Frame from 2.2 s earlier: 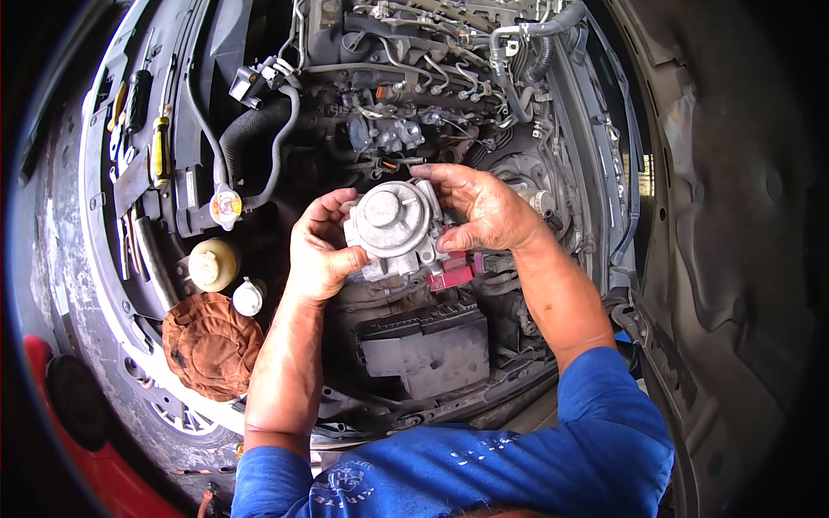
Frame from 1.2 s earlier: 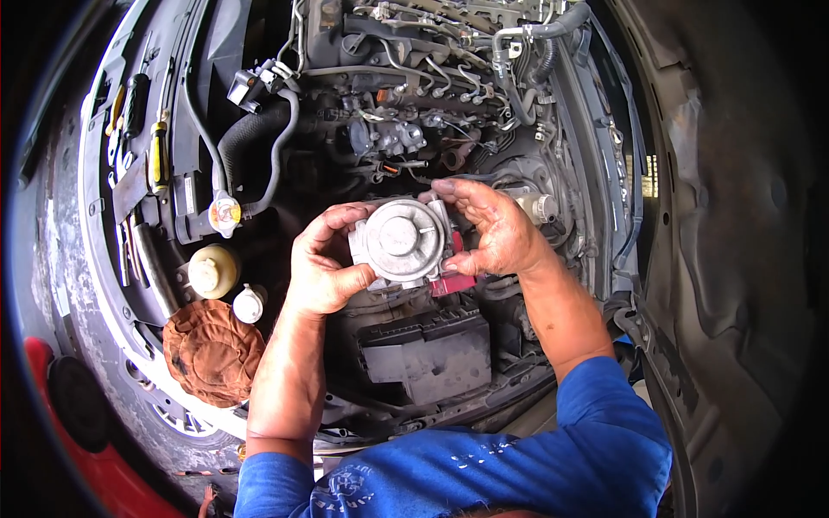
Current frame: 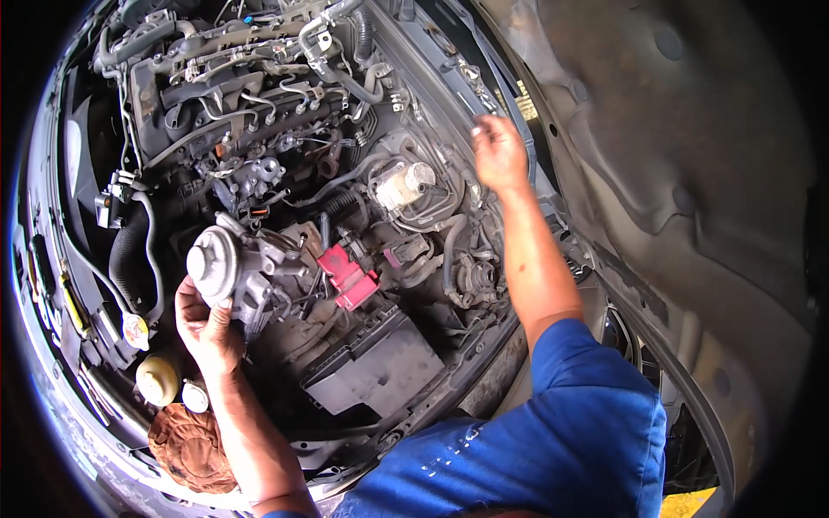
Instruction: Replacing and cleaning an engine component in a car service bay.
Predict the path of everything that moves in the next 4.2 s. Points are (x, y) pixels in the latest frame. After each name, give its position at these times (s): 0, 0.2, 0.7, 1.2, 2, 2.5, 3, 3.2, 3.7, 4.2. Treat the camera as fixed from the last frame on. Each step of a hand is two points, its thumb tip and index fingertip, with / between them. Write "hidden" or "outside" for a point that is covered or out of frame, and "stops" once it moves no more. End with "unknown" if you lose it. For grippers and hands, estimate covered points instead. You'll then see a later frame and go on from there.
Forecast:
long metal bolt: hidden hidden (470, 107) (464, 100) (450, 85) (238, 270) (231, 281) (231, 280) (228, 283) (221, 290)
right hand: (471, 132)/(472, 121) (496, 117)/(490, 105) (482, 118)/(478, 111) (481, 114)/(477, 103) (445, 91)/(437, 77) (257, 263)/(246, 260) (247, 278)/(236, 272) (249, 279)/(241, 274) (249, 278)/(241, 276) (244, 291)/(229, 288)

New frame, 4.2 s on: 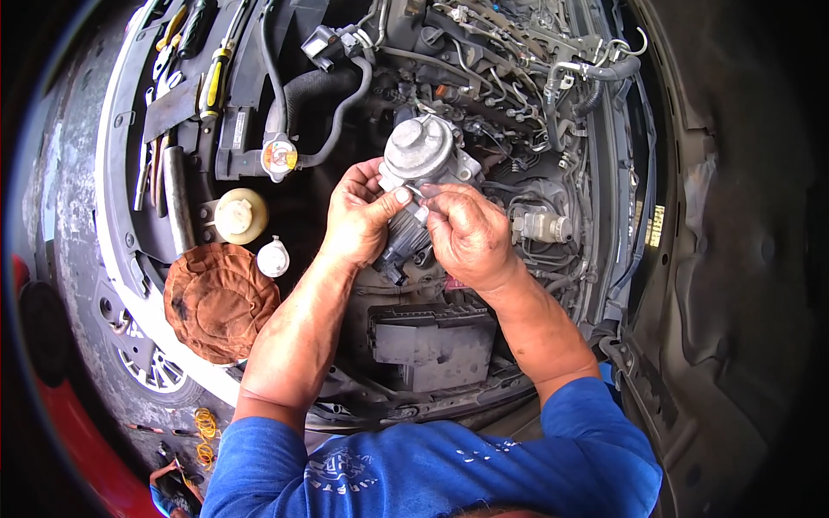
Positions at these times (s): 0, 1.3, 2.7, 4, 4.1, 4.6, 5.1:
silver EGR valve assembly: (417, 177) (448, 203) (460, 207) (467, 208) (467, 210) (476, 216) (475, 210)
left hand: (406, 190)/(394, 160) (441, 245)/(412, 174) (442, 249)/(413, 191) (451, 251)/(424, 191) (450, 252)/(425, 186) (451, 261)/(430, 183) (447, 274)/(439, 180)
right hand: (433, 210)/(435, 198) (465, 239)/(460, 158) unknown

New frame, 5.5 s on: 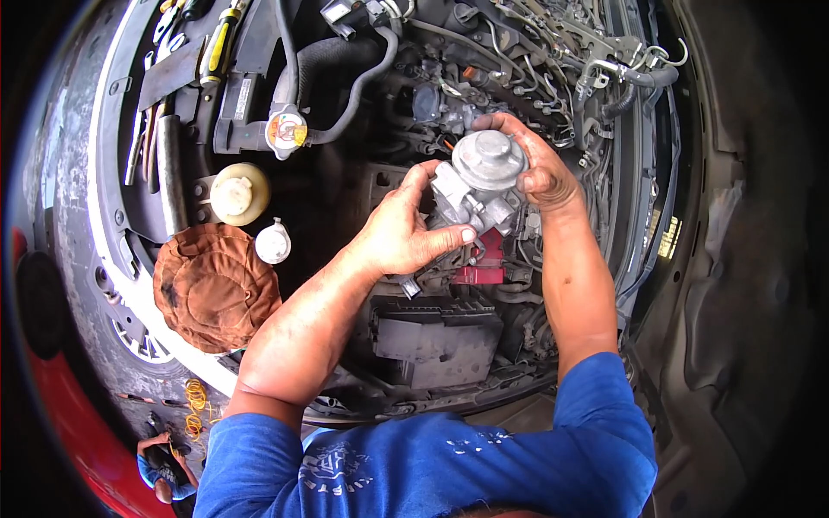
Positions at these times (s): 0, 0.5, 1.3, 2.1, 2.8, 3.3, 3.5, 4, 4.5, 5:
silver EGR valve assembly: (478, 185) (474, 186) (482, 190) (485, 206) (486, 233) (492, 241) (489, 217) (535, 135) (550, 162) (530, 171)
left hand: (472, 241)/(443, 166) (466, 234)/(435, 170) (462, 243)/(438, 176) (454, 256)/(447, 190) (455, 268)/(449, 174) (456, 264)/(471, 198) (464, 246)/(449, 179) (520, 155)/(516, 107) (538, 175)/(542, 135) (520, 182)/(522, 146)
right hand: (528, 184)/(477, 125) (495, 230)/(496, 128) (475, 235)/(504, 133) (539, 220)/(516, 142) (514, 260)/(529, 194) (516, 267)/(541, 202) (510, 245)/(541, 170) (494, 185)/(501, 180) (491, 188)/(485, 188) (489, 196)/(484, 192)

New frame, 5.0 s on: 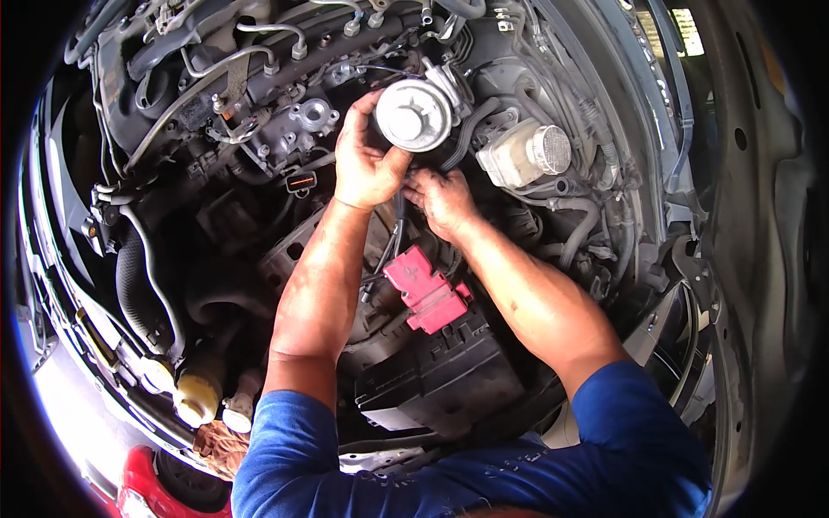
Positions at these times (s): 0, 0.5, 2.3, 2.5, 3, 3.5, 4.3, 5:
silver EGR valve assembly: (421, 113) (422, 130) (418, 93) stops
left hand: (418, 140)/(385, 92) (403, 146)/(393, 107) (403, 117)/(387, 89) (397, 119)/(374, 94) (394, 120)/(375, 93) (395, 120)/(377, 96) (404, 121)/(378, 94) (403, 119)/(377, 93)
right hand: (414, 167)/(408, 165) (413, 168)/(404, 168) (436, 85)/(410, 75) stops

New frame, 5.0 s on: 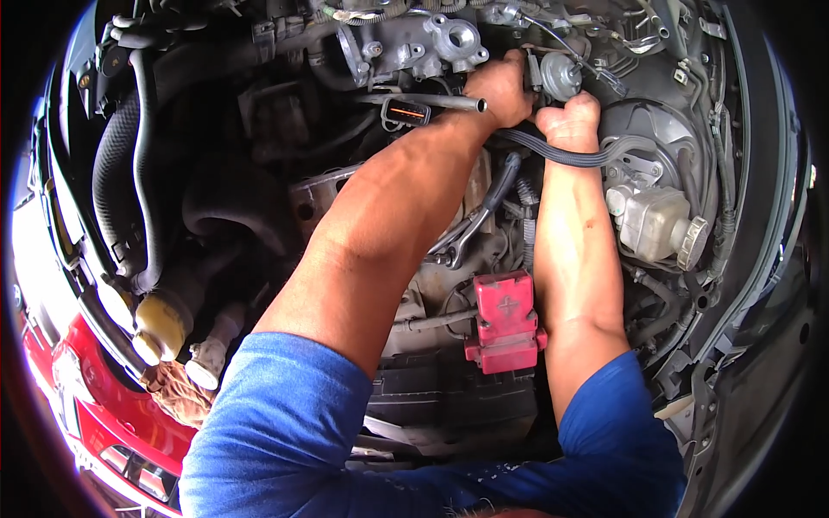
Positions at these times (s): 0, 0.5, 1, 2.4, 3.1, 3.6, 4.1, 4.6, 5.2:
silver EGR valve assembly: (556, 78) (549, 73) (520, 66) (559, 77) (558, 78) (531, 70) (499, 66) (527, 94) (538, 111)
left hand: (533, 98)/(516, 55) (530, 96)/(513, 51) (512, 90)/(490, 47) (537, 96)/(521, 54) (535, 95)/(518, 52) (510, 83)/(492, 48) (487, 86)/(469, 55) (506, 109)/(488, 66) (516, 130)/(499, 90)
right hand: (580, 83)/(556, 56) (577, 80)/(556, 54) (547, 74)/(538, 54) (580, 84)/(561, 59) (576, 85)/(555, 58) (552, 70)/(537, 57) (518, 69)/(508, 61) (543, 86)/(524, 78) (564, 108)/(541, 94)

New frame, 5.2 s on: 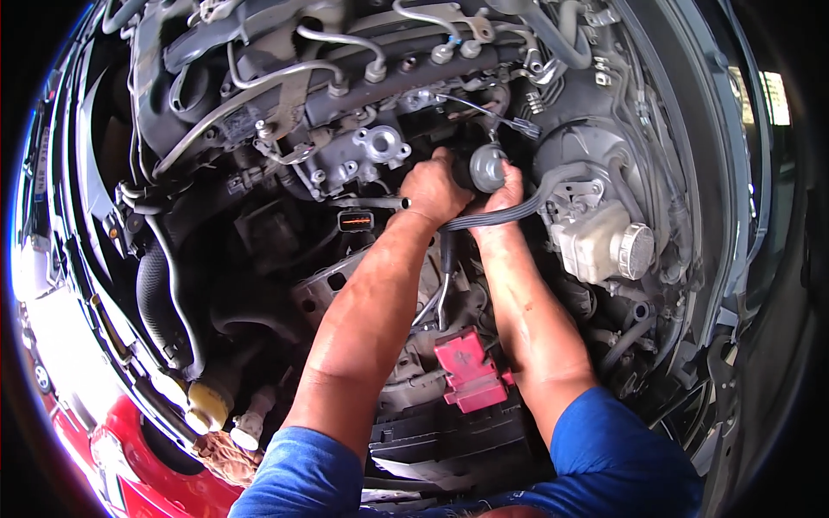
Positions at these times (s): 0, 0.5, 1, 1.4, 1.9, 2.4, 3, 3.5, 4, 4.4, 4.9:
silver EGR valve assembly: (483, 170) (486, 158) (492, 138) (493, 133) (491, 134) (488, 134) (481, 130) (481, 129) (469, 129) (474, 129) (492, 128)
left hand: (467, 195)/(445, 163) (469, 185)/(449, 147) (475, 161)/(453, 131) (478, 157)/(455, 121) (478, 158)/(454, 124) (475, 159)/(450, 122) (472, 156)/(443, 119) stops
right hand: (505, 158)/(484, 152) (509, 150)/(483, 142) (512, 126)/(484, 118) (516, 120)/(488, 114) (510, 117)/(490, 114) (514, 132)/(493, 114) (510, 126)/(493, 105) (505, 131)/(490, 114) (499, 130)/(481, 123) (497, 131)/(487, 120) (500, 129)/(489, 120)

